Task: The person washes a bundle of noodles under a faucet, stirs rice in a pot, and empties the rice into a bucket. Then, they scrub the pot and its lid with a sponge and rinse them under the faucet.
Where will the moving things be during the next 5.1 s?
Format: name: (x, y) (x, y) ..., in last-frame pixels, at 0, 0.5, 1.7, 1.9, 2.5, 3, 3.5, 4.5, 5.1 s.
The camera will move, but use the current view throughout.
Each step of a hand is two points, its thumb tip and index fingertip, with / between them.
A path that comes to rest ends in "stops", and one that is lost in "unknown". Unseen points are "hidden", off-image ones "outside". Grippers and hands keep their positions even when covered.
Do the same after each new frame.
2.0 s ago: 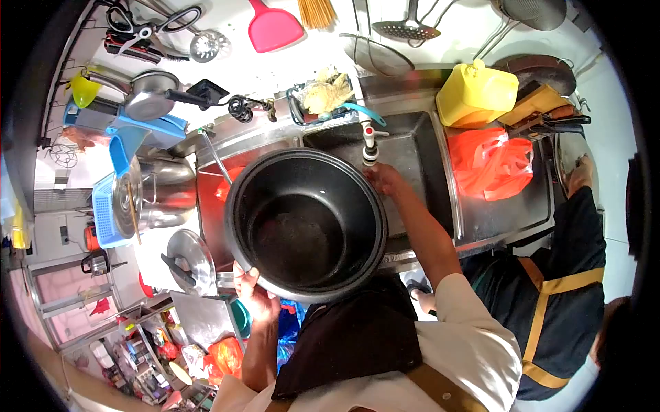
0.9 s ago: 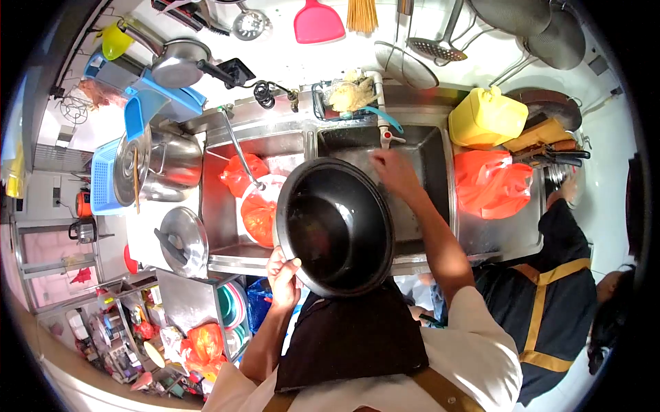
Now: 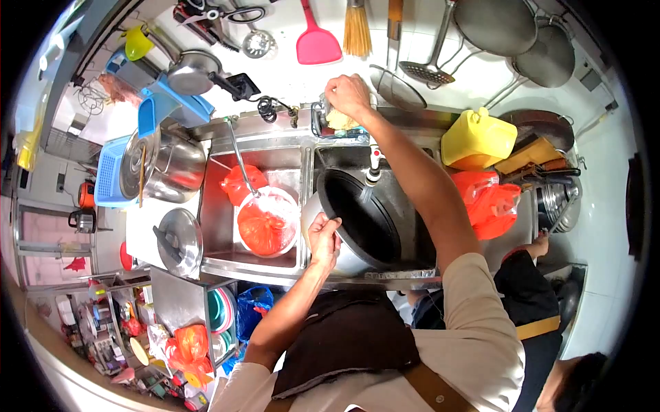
large black-lined rice cooker pot: (351, 222) (356, 217) (315, 250) (306, 258) (289, 272) (287, 273) (288, 271) (282, 269) (280, 263)
gray scouring cloth: (326, 106) (356, 103) (340, 218) (312, 244) (315, 244) (328, 258) (334, 265) (268, 277) (324, 296)
left hand: (338, 219)/(332, 225) (337, 215)/(332, 218) (271, 280)/(270, 272) (266, 284)/(267, 285) (257, 282)/(260, 285) (257, 282)/(259, 282) (257, 280)/(260, 281) (240, 280)/(256, 280) (240, 275)/(254, 280)
right hand: (331, 90)/(330, 94) (364, 91)/(366, 86) (344, 215)/(342, 212) (308, 248)/(311, 241) (313, 244)/(313, 240) (326, 262)/(328, 260) (335, 275)/(338, 271) (261, 270)/(260, 271) (325, 298)/(325, 296)

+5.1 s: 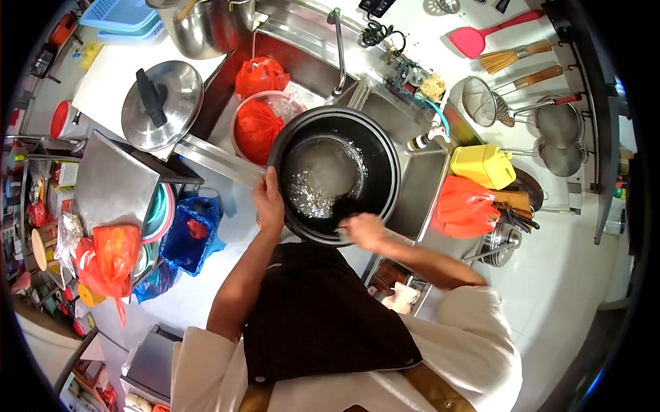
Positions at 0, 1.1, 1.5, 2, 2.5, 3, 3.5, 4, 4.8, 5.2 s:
large black-lined rice cooker pot: (334, 175) (343, 186) (337, 190) (333, 184) (333, 181) (335, 182) (339, 181) (341, 180) (383, 180) (411, 174)
gray scouring cloth: (345, 229) (308, 153) (384, 175) (347, 204) (354, 186) (327, 193) (337, 182) (420, 72) (418, 65) (418, 65)
left hand: (269, 169)/(278, 183) (284, 180)/(287, 191) (289, 171)/(286, 181) (287, 175)/(285, 185) (282, 179)/(281, 183) (283, 179)/(281, 183) (283, 178)/(282, 181) (284, 176)/(285, 186) (429, 141)/(425, 145) (464, 130)/(458, 134)
right hand: (348, 231)/(344, 229) (312, 144)/(307, 145) (379, 181)/(382, 181) (343, 221)/(343, 210) (356, 183)/(358, 177) (328, 201)/(327, 191) (342, 183)/(340, 180) (447, 79)/(446, 72) (377, 179)/(374, 175) (387, 183)/(377, 183)

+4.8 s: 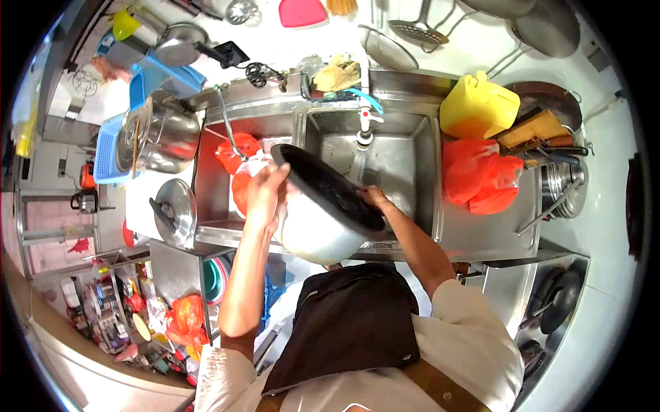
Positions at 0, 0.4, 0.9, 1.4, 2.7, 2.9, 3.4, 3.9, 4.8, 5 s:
large black-lined rice cooker pot: (326, 206) (360, 181) (345, 191) (343, 189) (347, 184) (343, 183) (352, 197) (340, 178) (302, 164) (297, 161)
left hand: (286, 168)/(286, 175) (354, 107)/(359, 115) (339, 189)/(336, 187) (339, 182)/(336, 186) (363, 175)/(357, 175) (391, 199)/(392, 193) (301, 171)/(306, 179) (306, 194)/(302, 191) (315, 215)/(307, 212) (308, 218)/(301, 220)
right hand: (355, 193)/(356, 189) (366, 193)/(358, 197) (360, 159)/(362, 160) (340, 147)/(340, 149) (356, 153)/(354, 164) (333, 176)/(332, 171) (394, 230)/(380, 221) (402, 198)/(387, 195) (356, 146)/(357, 149) (361, 154)/(360, 155)

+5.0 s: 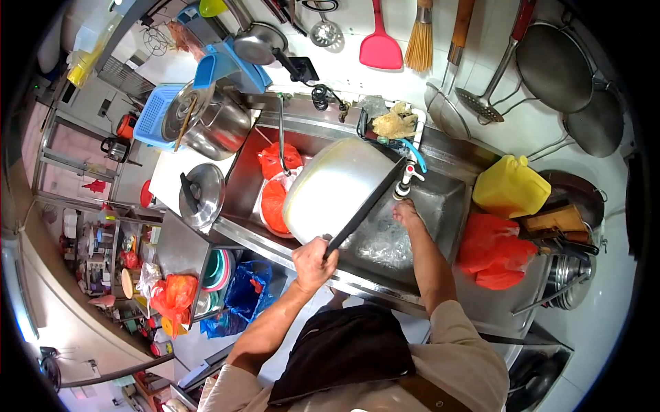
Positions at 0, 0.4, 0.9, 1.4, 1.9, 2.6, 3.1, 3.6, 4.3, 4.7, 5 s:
large black-lined rice cooker pot: (339, 196) (328, 189) (289, 194) (244, 205) (141, 235) (166, 242) stops
steel lid with black handle: (200, 196) (200, 196) (200, 196) (200, 196) (200, 196) (200, 196) (201, 196) (185, 212) (344, 231) (372, 209) (384, 219)
yellow sponge cloth: (395, 123) (395, 123) (395, 123) (395, 123) (395, 123) (395, 123) (395, 123) (395, 123) (430, 163) (425, 191) (415, 229)
left hand: (332, 248)/(326, 249) (310, 253)/(298, 262) (268, 262)/(262, 275) (207, 255)/(199, 251) (135, 268)/(133, 271) (164, 267)/(172, 268) (195, 187)/(190, 190) (177, 223)/(173, 218) (350, 239)/(341, 221) (385, 218)/(375, 202) (391, 219)/(385, 211)
right hand: (393, 200)/(393, 202) (414, 194)/(410, 188) (418, 179)/(423, 172) (392, 188)/(396, 186) (393, 209)/(394, 199) (348, 233)/(350, 224) (341, 232)/(346, 223) (384, 140)/(398, 122) (428, 149)/(441, 144) (412, 182)/(420, 169) (411, 214)/(426, 202)

